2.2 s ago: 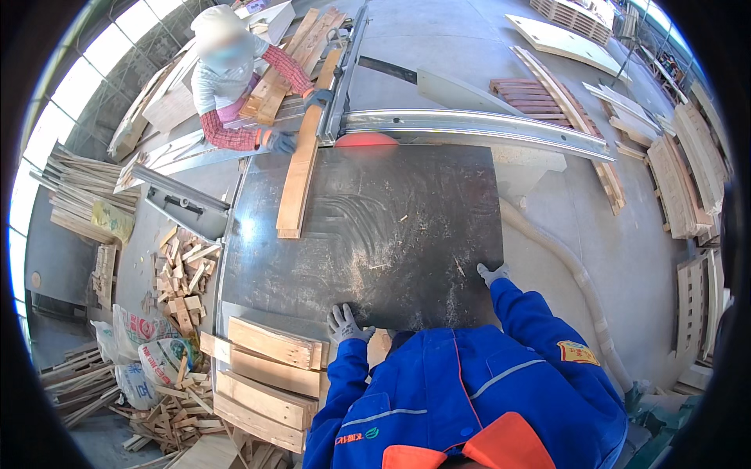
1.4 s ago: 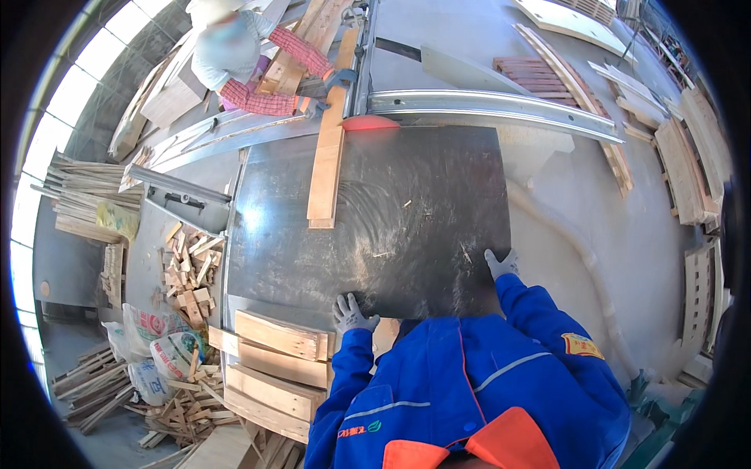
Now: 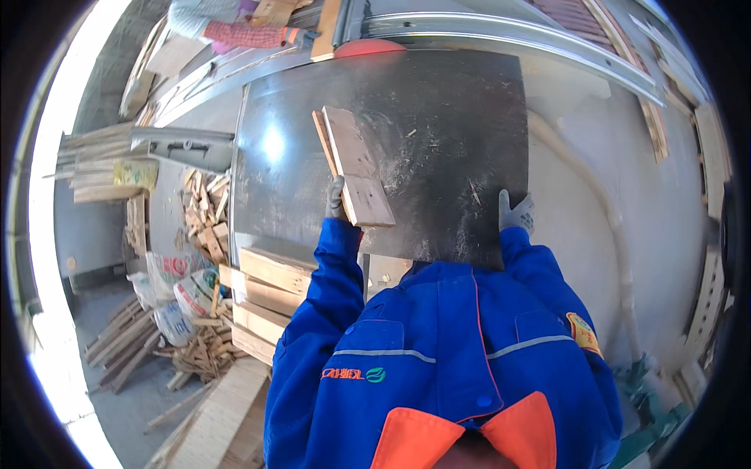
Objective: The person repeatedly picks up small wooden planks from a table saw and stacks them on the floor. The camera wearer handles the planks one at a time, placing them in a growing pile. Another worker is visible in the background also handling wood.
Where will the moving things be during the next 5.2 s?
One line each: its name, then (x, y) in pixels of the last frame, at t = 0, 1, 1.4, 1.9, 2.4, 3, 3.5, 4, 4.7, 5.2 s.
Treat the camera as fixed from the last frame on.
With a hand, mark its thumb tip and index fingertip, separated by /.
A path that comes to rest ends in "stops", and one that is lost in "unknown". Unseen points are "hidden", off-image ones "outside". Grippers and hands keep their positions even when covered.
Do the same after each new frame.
pair of short light wooden planks: (354, 168) (254, 298) (260, 309) (275, 304) stops
left hand: (338, 180)/(359, 171) (294, 292)/(277, 310) (302, 293)/(284, 316) (310, 253)/(289, 261) (357, 242)/(313, 224) (394, 239)/(360, 214) stops

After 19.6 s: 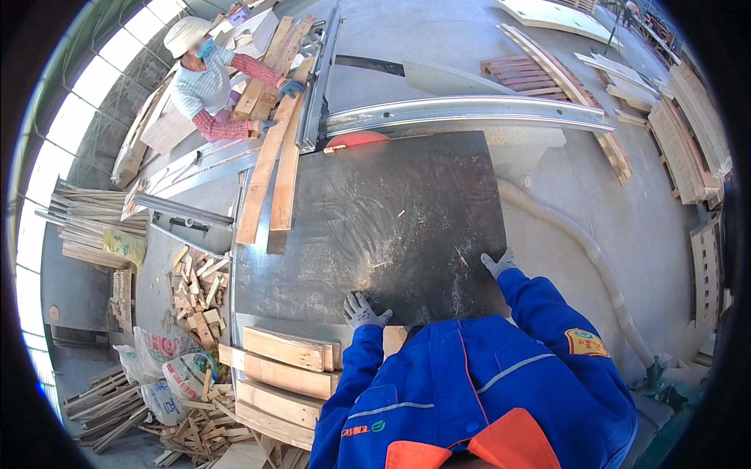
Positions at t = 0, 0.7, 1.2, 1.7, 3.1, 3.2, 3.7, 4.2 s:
pair of short wooden planks with knots: hidden (288, 197) (288, 197) (288, 197) (368, 227) (365, 249) (259, 363) (268, 358)

